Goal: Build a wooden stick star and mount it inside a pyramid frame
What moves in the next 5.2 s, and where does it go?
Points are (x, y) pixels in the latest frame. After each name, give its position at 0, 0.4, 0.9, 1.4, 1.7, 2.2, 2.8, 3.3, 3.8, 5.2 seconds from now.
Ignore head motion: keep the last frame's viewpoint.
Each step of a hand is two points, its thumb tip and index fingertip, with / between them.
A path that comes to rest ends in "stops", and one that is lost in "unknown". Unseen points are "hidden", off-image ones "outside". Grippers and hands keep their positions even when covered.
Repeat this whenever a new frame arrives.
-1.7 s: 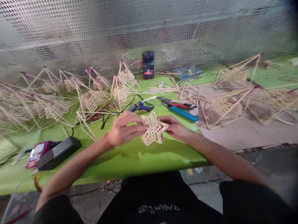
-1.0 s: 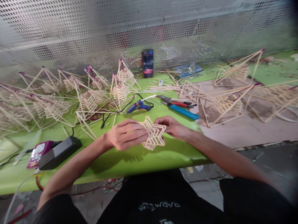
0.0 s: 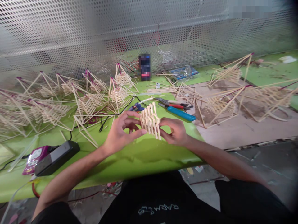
layered wooden stick star: (150, 121) (149, 120) (149, 121) (149, 122) (149, 121) (146, 117) (136, 111) (131, 109) (123, 114) (133, 132)
thin silver string-light wire: hidden hidden hidden hidden hidden (153, 128) (150, 123) hidden hidden (178, 149)
left hand: (146, 133)/(139, 118) (146, 132)/(140, 118) (144, 131)/(141, 115) (141, 129)/(141, 114) (144, 136)/(142, 115) (139, 127)/(138, 110) (130, 119)/(127, 103) (125, 117)/(123, 101) (118, 117)/(119, 105) (147, 134)/(145, 130)
right hand: (157, 130)/(155, 129) (157, 133)/(153, 135) (159, 136)/(153, 136) (159, 136)/(153, 137) (158, 134)/(153, 135) (158, 129)/(156, 128) (158, 125)/(156, 124) (156, 123)/(156, 123) (162, 116)/(158, 116) (152, 128)/(150, 128)

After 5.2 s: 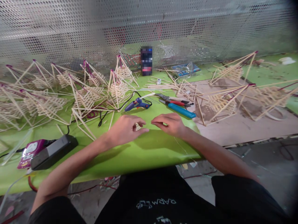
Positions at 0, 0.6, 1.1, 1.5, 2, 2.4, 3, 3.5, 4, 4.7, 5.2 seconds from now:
thin silver string-light wire: (179, 145) (168, 134) (165, 127) (150, 127) (148, 130) (154, 129) (163, 128) (150, 123) hidden hidden (154, 127)
left hand: (148, 129)/(146, 126) (145, 128)/(144, 131) (145, 129)/(144, 132) (145, 130)/(145, 131) (145, 131)/(145, 133) (145, 131)/(145, 133) (145, 130)/(145, 133) (146, 131)/(144, 133) (149, 133)/(147, 135) (148, 135)/(147, 136) (148, 135)/(147, 138)
right hand: (153, 124)/(151, 124) (161, 108)/(158, 109) (162, 109)/(156, 105) (151, 129)/(150, 127) (152, 132)/(149, 132) (154, 125)/(152, 125) (163, 107)/(158, 100) (153, 122)/(151, 121) (154, 127)/(151, 125) (154, 128)/(153, 128) (161, 113)/(161, 114)

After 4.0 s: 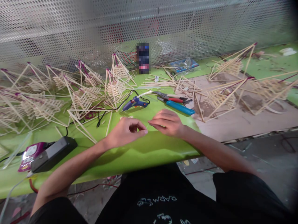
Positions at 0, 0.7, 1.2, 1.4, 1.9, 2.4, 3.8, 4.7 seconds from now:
thin silver string-light wire: hidden hidden (152, 125) (152, 125) (151, 126) (147, 130) (154, 125) (151, 120)
right hand: (151, 125)/(148, 124) (152, 127)/(150, 127) (158, 111)/(158, 113) (159, 108)/(158, 111) (154, 112)/(155, 113) (150, 132)/(148, 131) (154, 109)/(152, 108) (159, 112)/(158, 113)

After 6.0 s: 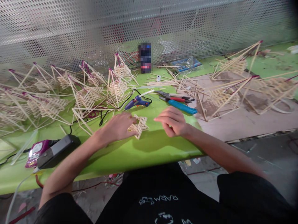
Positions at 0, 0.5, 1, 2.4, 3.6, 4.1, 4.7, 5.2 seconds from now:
layered wooden stick star: (138, 126) (145, 125) (145, 118) (117, 71) (122, 98) (117, 95) (113, 100) (137, 123)
thin silver string-light wire: hidden hidden hidden (148, 82) (158, 96) (141, 121) (132, 139) (147, 156)
left hand: (138, 132)/(136, 123) (144, 125)/(143, 121) (141, 116)/(143, 112) (109, 76)/(111, 70) (117, 105)/(118, 100) (112, 104)/(112, 101) (107, 109)/(111, 100) (127, 126)/(129, 124)
right hand: (162, 121)/(154, 121) (157, 119)/(152, 119) (158, 118)/(154, 115) (161, 77)/(161, 80) (182, 62)/(182, 64) (153, 90)/(151, 89) (148, 112)/(147, 109) unknown

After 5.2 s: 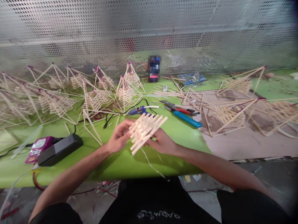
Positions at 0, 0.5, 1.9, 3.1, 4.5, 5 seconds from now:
layered wooden stick star: (146, 131) (159, 150) (139, 113) (144, 118) (148, 126) (150, 127)
thin silver string-light wire: (153, 166) (151, 184) (168, 136) (168, 139) (167, 122) (173, 112)
left hand: (136, 133)/(137, 130) (143, 147)/(147, 144) (132, 121)/(132, 116) (137, 125)/(137, 120) (142, 129)/(143, 126) (141, 129)/(143, 125)

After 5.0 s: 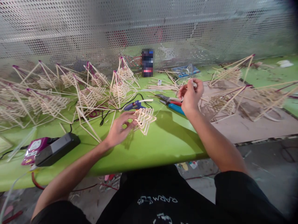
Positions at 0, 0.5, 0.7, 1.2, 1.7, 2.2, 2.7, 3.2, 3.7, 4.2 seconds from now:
layered wooden stick star: (145, 120) (142, 116) (139, 113) (139, 114) (140, 114) (139, 114) (139, 114) (141, 115) (141, 116) (142, 117)
thin silver string-light wire: (168, 105) (158, 104) (153, 112) (152, 121) (150, 135) (151, 137) (147, 138) (161, 131) (169, 151) (172, 155)
left hand: (136, 123)/(139, 119) (134, 119)/(135, 116) (132, 117)/(133, 114) (132, 117)/(133, 114) (132, 118)/(133, 114) (132, 118)/(133, 114) (132, 118)/(134, 114) (133, 119)/(135, 115) (134, 120)/(136, 117) (135, 121)/(137, 118)
right hand: (195, 78)/(190, 79) (165, 92)/(166, 96) (157, 103)/(162, 111) (142, 123)/(139, 126) (143, 122)/(144, 121) (146, 122)/(141, 117) (144, 127)/(141, 125) (147, 124)/(145, 123) (153, 117)/(153, 116) (158, 113)/(160, 112)

